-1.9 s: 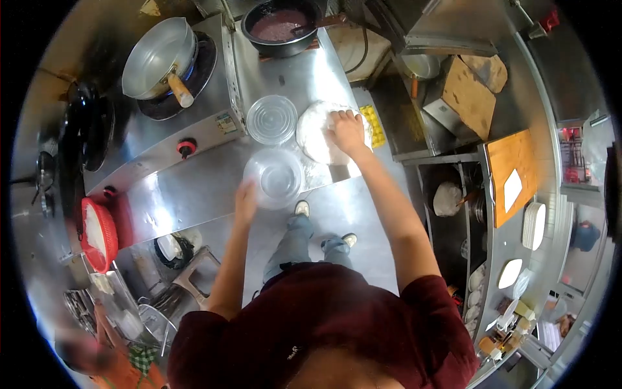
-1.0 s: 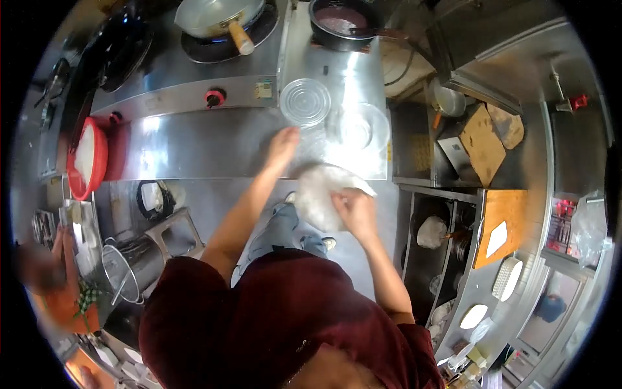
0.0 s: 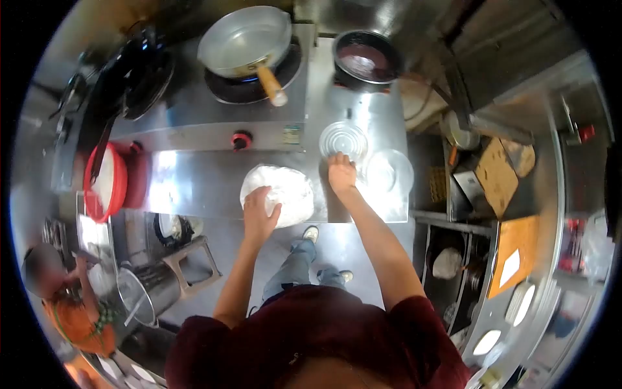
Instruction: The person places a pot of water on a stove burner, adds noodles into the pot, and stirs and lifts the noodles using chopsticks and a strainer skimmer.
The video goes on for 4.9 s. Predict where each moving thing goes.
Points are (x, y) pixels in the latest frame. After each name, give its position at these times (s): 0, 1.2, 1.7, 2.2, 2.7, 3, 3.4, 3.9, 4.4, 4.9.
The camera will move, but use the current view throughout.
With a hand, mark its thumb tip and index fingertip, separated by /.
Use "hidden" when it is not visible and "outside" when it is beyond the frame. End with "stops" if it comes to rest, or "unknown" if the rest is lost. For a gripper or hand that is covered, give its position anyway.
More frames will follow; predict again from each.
plastic bag of white noodles: (278, 194) (294, 196) (292, 202) (302, 206) (291, 206) (290, 211) (290, 209) (295, 208) stops
left hand: (276, 205)/(268, 189) (297, 185)/(299, 181) (305, 185)/(306, 185) (309, 183)/(309, 183) (306, 186)/(306, 185) (301, 190)/(303, 190) (307, 183)/(309, 182) (311, 184)/(312, 181) (311, 184)/(310, 181) (304, 192)/(298, 185)
right hand: (332, 166)/(332, 161) (311, 185)/(309, 180) (311, 189)/(311, 184) (312, 189)/(314, 187) (310, 192)/(307, 186) (311, 193)/(309, 188) (306, 201)/(307, 195) (309, 194)/(313, 190) (322, 173)/(324, 177) (311, 186)/(312, 186)

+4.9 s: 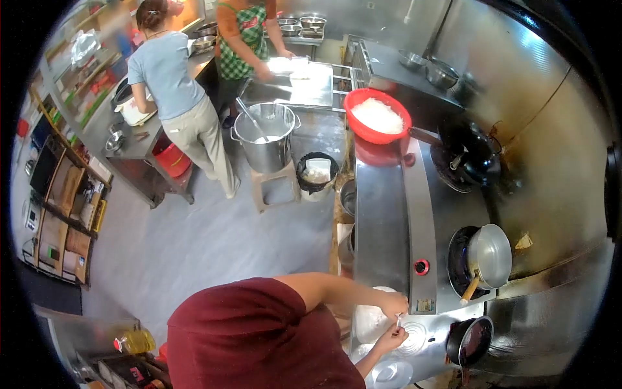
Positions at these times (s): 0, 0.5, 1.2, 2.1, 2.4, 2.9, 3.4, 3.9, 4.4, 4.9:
plastic bag of white noodles: (376, 316) (376, 315) (378, 316) (377, 310) (379, 319) (393, 317) (385, 313) stops
left hand: (395, 322)/(398, 317) (405, 322)/(403, 320) (401, 324)/(403, 321) (399, 325)/(402, 325) (409, 305)/(413, 304) (429, 289)/(431, 287) (418, 294)/(419, 292) (479, 286)/(475, 293) (477, 286)/(474, 293) (474, 285)/(470, 290)
right hand: (397, 326)/(396, 326) (400, 323)/(398, 324) (404, 325)/(402, 324) (410, 325)/(408, 324) (418, 343)/(417, 340) (424, 345)/(417, 356) (410, 339)/(405, 348) (410, 336)/(410, 337) (404, 342)/(404, 341) (404, 339)/(403, 338)

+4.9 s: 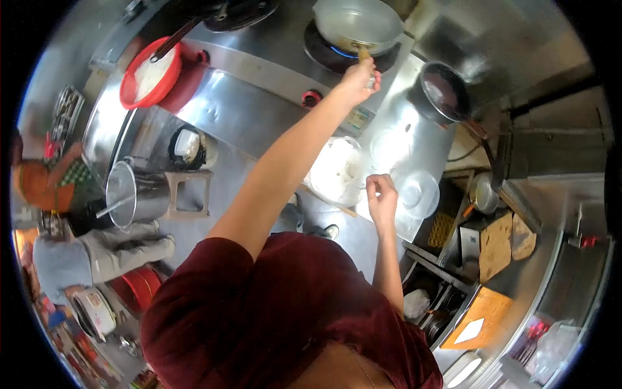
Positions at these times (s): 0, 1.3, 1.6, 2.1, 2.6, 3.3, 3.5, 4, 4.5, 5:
gray cleaning rag: hidden hidden hidden hidden hidden (174, 7) (113, 31) (76, 235) (91, 269) (161, 153)
left hand: (371, 59)/(375, 67) (329, 197)/(330, 191) (332, 185)/(335, 184) (209, 120)/(216, 118) (149, 49)/(152, 48) (178, 10)/(181, 9) (109, 35)/(114, 30) (71, 241)/(72, 235) (86, 273)/(87, 268) (142, 150)/(153, 141)
right hand: (371, 181)/(370, 181) (361, 180)/(360, 177) (373, 174)/(372, 174) (292, 111)/(295, 99) (268, 148)/(270, 139) (212, 133)/(213, 131) (212, 137)/(216, 131) (193, 170)/(193, 161) (146, 218)/(143, 209) (225, 256)/(234, 246)

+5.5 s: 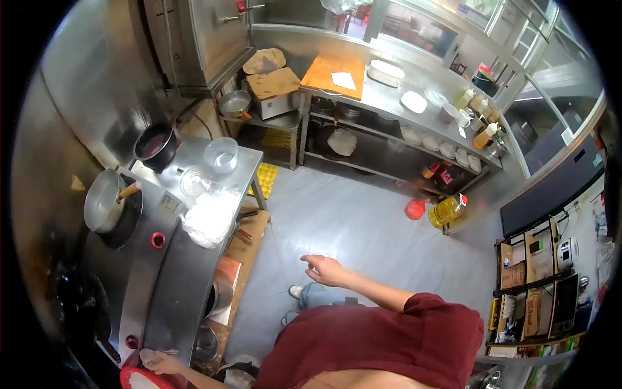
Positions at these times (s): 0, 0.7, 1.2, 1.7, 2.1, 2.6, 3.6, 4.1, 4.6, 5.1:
plastic bag of white noodles: (209, 219) (209, 219) (209, 218) (217, 225) (216, 226) (216, 225) (210, 227) (219, 231) stops
gray cleaning rag: (154, 359) (167, 357) stops
handful of white noodles: hidden hidden hidden hidden hidden hidden (132, 151) (92, 191) (106, 203) (106, 203)
left hand: (153, 352)/(145, 362) (174, 282)/(169, 277) (186, 207)/(186, 204) (203, 213)/(193, 206) (204, 218)/(191, 207) (198, 213)/(191, 204) (122, 145)/(118, 143) (91, 184)/(87, 178) (86, 173)/(84, 169) (201, 207)/(201, 207)
right hand: (307, 269)/(303, 257) (273, 217)/(267, 208) (191, 192)/(189, 192) (204, 198)/(195, 190) (208, 196)/(203, 195) (214, 188)/(209, 186) (213, 209)/(204, 205) (207, 216)/(196, 208) (205, 217)/(199, 210) (209, 209)/(208, 209)

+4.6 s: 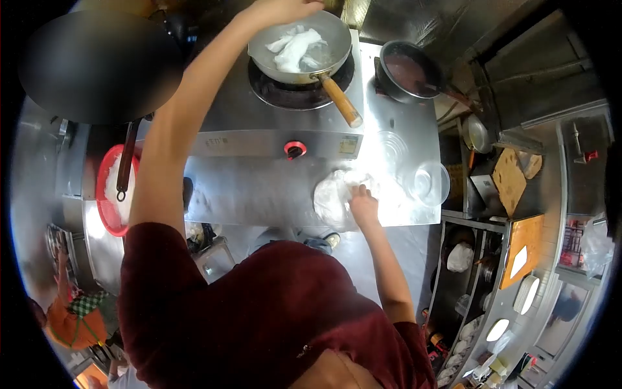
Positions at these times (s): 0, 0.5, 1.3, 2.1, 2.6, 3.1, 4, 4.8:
plastic bag of white noodles: (342, 198) (343, 202) (346, 203) (355, 218) (345, 202) (346, 203) (356, 217) (350, 209)
handful of white noodles: hidden hidden hidden (387, 172) hidden hidden (401, 181) (415, 129)
left hand: (319, 14)/(324, 4) (361, 202)/(360, 199) (371, 220)/(365, 207) (384, 195)/(386, 189) (350, 205)/(355, 195) (353, 204)/(361, 194) (413, 203)/(416, 196) (447, 143)/(442, 139)
right hand: (351, 202)/(356, 191) (361, 201)/(361, 197) (376, 208)/(376, 201) (385, 211)/(383, 200) (358, 206)/(362, 197) (362, 206)/(363, 208) (380, 216)/(378, 209) (372, 204)/(363, 206)

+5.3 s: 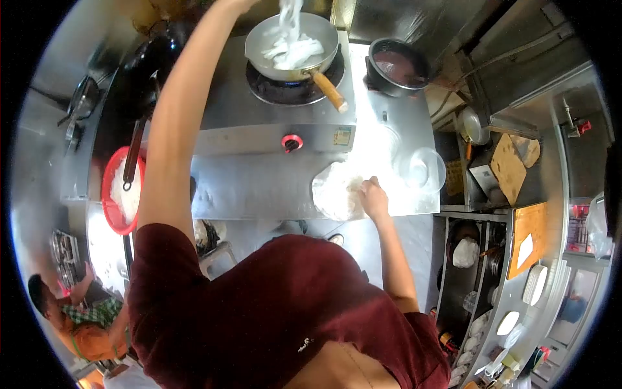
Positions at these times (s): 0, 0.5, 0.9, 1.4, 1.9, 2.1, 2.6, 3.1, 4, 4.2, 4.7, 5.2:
plastic bag of white noodles: (340, 190) (343, 189) (359, 195) (360, 199) (377, 207) (370, 205) (366, 199) (356, 191) (348, 188) (346, 188) (348, 187) (357, 191)
handful of white noodles: (290, 18) (299, 49) stops
left hand: outside (315, 17)/(313, 17) (343, 202)/(339, 178) (307, 190)/(307, 184) (372, 176)/(383, 163) (357, 181)/(361, 174) (348, 162)/(356, 166) (324, 165)/(326, 168) (346, 177)/(349, 163) (347, 179)/(346, 180) (334, 190)/(336, 188) (355, 181)/(358, 183)
right hand: (360, 190)/(364, 189) (365, 190)/(367, 193) (383, 195)/(387, 179) (389, 202)/(390, 200) (353, 178)/(355, 177) (360, 177)/(356, 181) (350, 185)/(354, 176) (372, 209)/(370, 211) (353, 180)/(354, 174) (357, 181)/(357, 177) (357, 192)/(355, 188) (362, 187)/(366, 184)

